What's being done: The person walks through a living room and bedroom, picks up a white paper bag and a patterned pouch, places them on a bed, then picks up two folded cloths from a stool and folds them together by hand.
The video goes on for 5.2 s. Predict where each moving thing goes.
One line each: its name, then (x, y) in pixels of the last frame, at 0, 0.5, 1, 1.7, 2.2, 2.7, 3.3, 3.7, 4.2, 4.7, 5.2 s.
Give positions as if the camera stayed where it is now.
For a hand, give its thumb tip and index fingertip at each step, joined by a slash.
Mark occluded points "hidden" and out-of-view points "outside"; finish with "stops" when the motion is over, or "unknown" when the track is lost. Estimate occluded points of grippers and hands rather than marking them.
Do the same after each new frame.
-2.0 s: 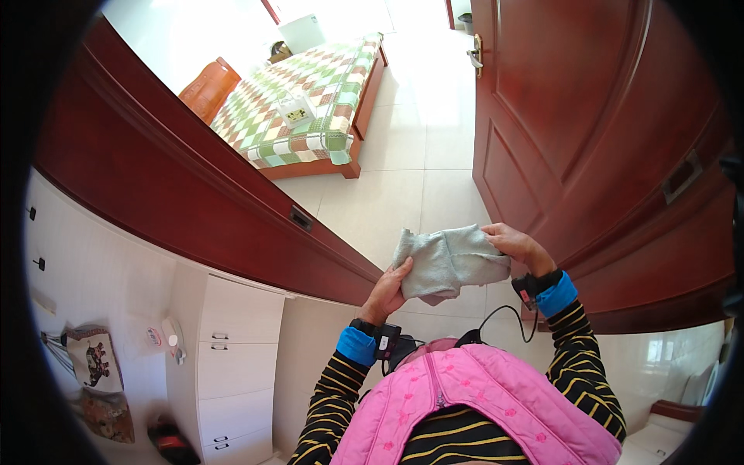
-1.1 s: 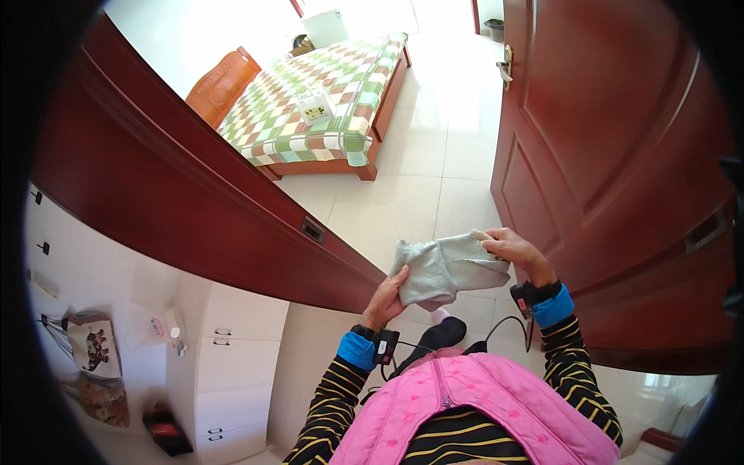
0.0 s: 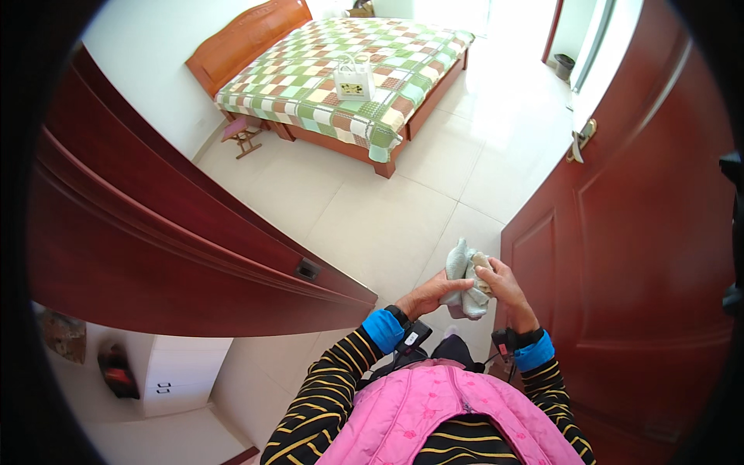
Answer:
pale green cloth: (462, 279) (452, 217) (426, 182) (423, 93) (436, 76) (462, 56) (493, 46) (507, 49) (518, 52) (503, 54) (499, 50)
beige striped cloth: (481, 274) (478, 202) (480, 170) (456, 155) (453, 109) (477, 61) (503, 54) (515, 55) (528, 58) (505, 57) (516, 57)
left hand: (472, 278)/(477, 266) (444, 215)/(443, 205) (416, 176)/(414, 171) (408, 84)/(419, 89) (419, 66)/(432, 72) (439, 61)/(445, 68) (471, 66)/(477, 74) (476, 60)/(482, 67) (490, 62)/(496, 70) (505, 57)/(512, 63) (490, 40)/(504, 51)
right hand: (478, 267)/(473, 261) (472, 193)/(460, 194) (484, 163)/(476, 166) (458, 146)/(450, 150) (460, 90)/(439, 96) (472, 47)/(466, 49) (505, 43)/(500, 44) (520, 45)/(518, 47) (532, 46)/(530, 50) (496, 51)/(498, 51) (507, 53)/(506, 53)

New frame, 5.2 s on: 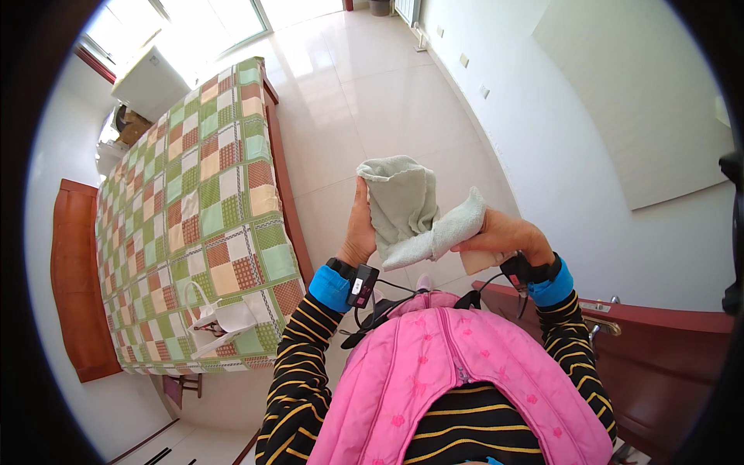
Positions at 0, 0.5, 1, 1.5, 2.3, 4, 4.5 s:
pale green cloth: (409, 214) (396, 220) (376, 213) (408, 236) (445, 242) (479, 241) (486, 235)
beige striped cloth: (482, 258) (469, 267) (479, 248) (463, 251) (476, 282) (510, 273) (504, 284)
left hand: (360, 176)/(400, 174) (347, 181)/(378, 176) (354, 197)/(370, 185) (400, 216)/(409, 202) (441, 221)/(454, 208) (460, 216)/(467, 220) (481, 211)/(486, 207)
right hand: (454, 250)/(440, 232) (449, 262)/(442, 256) (451, 218)/(445, 220) (449, 209)/(440, 215) (479, 238)/(458, 270) (519, 234)/(509, 239) (516, 245)/(494, 269)

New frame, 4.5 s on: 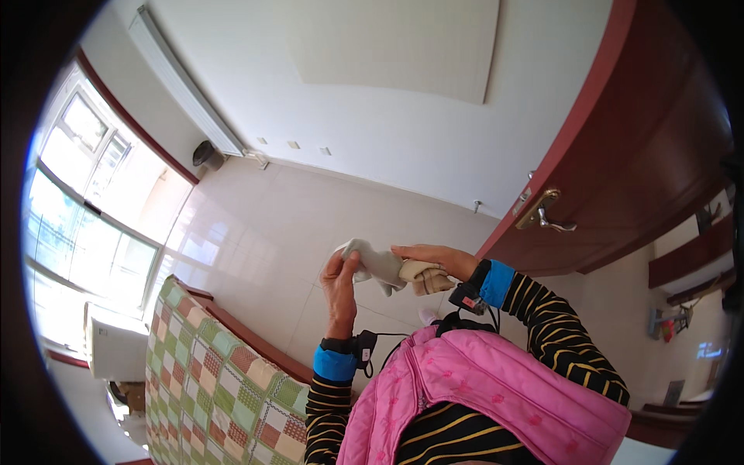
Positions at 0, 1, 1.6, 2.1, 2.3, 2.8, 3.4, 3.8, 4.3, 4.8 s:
pale green cloth: (374, 264) (345, 289) (316, 333) (317, 382) (315, 396) (302, 418) (291, 430) (264, 432) (280, 453) outside
beige striped cloth: (425, 277) (387, 273) (341, 308) (322, 365) (317, 383) (312, 404) (276, 404) (250, 400) (243, 407) (261, 433)
left hand: (353, 255)/(356, 248) (325, 294)/(330, 288) (300, 344)/(289, 337) (315, 364)/(290, 356) (314, 382)/(294, 375) (309, 415)/(298, 413) (296, 435)/(293, 434) (268, 438)/(268, 438) outside outside
right hand: (402, 246)/(407, 276) (355, 258)/(356, 264) (306, 301)/(305, 309) (288, 368)/(288, 374) (298, 380)/(287, 388) (295, 403)/(282, 410) (264, 404)/(260, 415) (245, 405)/(241, 418) (230, 426)/(238, 432) (254, 457)/(266, 463)

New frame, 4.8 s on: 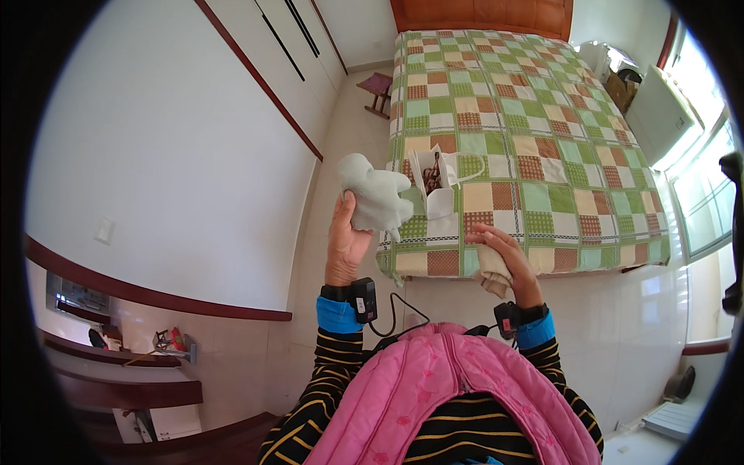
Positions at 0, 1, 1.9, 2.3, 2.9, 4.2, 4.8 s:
pale green cloth: (377, 198) (367, 226) (352, 242) (353, 247) (352, 262) (352, 279) (342, 267)
beige striped cloth: (494, 271) (419, 272) (418, 248) (389, 250) (388, 274) (392, 273) (382, 269)
left hand: (348, 194)/(360, 180) (336, 213)/(355, 205) (339, 233)/(340, 212) (348, 240)/(349, 221) (348, 249)/(351, 229) (342, 270)/(340, 263) (337, 263)/(335, 252)
right hand: (489, 234)/(476, 228) (407, 234)/(391, 248) (404, 214)/(396, 207) (373, 227)/(372, 220) (362, 240)/(361, 248) (360, 259)/(357, 261) (351, 250)/(347, 254)

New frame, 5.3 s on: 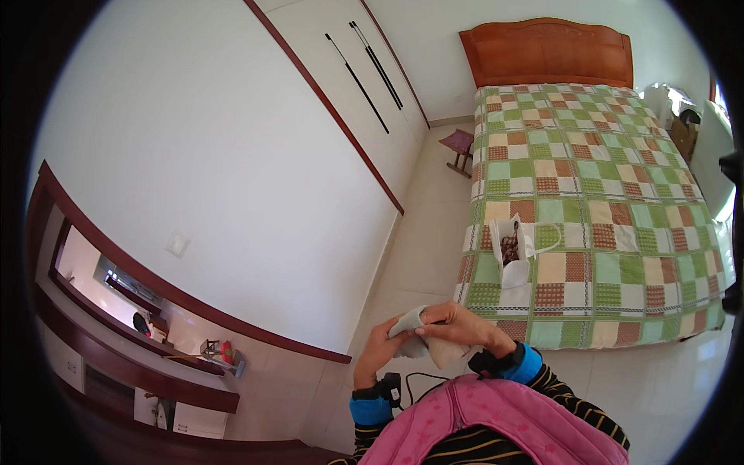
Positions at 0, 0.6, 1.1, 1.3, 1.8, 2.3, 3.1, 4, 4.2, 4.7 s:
pale green cloth: (409, 330) (414, 337) (418, 339) (422, 329) (411, 303) (433, 301) (428, 315) (448, 308) (462, 312) (472, 292)
beige striped cloth: (448, 348) (451, 343) (457, 338) (472, 335) (478, 339) (466, 343) (476, 340) (479, 334) (492, 332) (495, 322)
left hand: (412, 332)/(412, 316) (410, 334)/(410, 324) (410, 335)/(412, 330) (397, 320)/(403, 317) (385, 294)/(396, 287) (411, 286)/(424, 282) (399, 309)/(406, 305) (362, 307)/(373, 297) (330, 309)/(344, 303) (320, 311)/(336, 304)
right hand: (421, 331)/(421, 330) (428, 322)/(426, 319) (435, 315)/(429, 305) (451, 309)/(446, 298) (459, 313)/(453, 307) (456, 306)/(440, 312) (456, 308)/(443, 314) (458, 304)/(448, 310) (477, 301)/(464, 307) (488, 291)/(476, 288)

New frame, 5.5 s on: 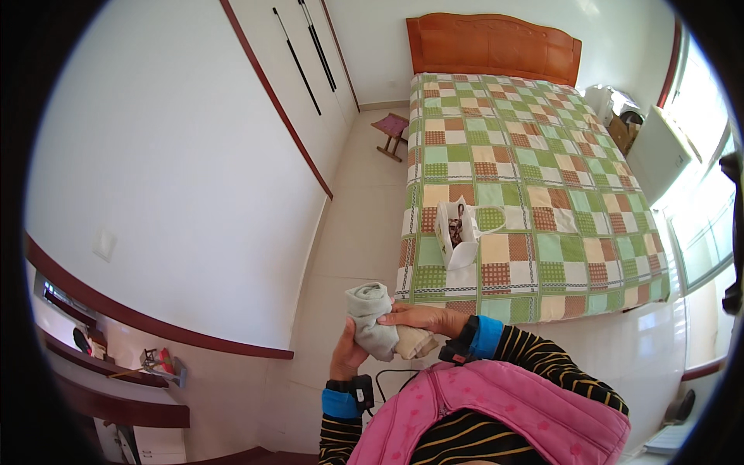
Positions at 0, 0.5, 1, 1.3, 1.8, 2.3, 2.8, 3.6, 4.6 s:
pale green cloth: (371, 319) (369, 312) (368, 302) (385, 306) (417, 323) (421, 330) (454, 348) (618, 377) (664, 365)
beige striped cloth: (414, 341) (423, 329) (444, 295) (439, 271) (406, 300) (423, 303) (462, 321) (604, 381) (661, 355)
left hand: (346, 316)/(377, 299) (343, 302)/(362, 294) (354, 304)/(361, 290) (374, 301)/(383, 290) (378, 288)/(406, 282) (390, 286)/(427, 285) (456, 309)/(469, 305) (607, 375)/(611, 367) (665, 352)/(670, 337)
right hand: (378, 317)/(369, 324) (392, 298)/(387, 313) (434, 262)/(419, 268) (444, 239)/(429, 237) (416, 287)/(411, 268) (443, 295)/(433, 273) (491, 313)/(489, 295) (626, 382)/(612, 366) (674, 363)/(665, 352)

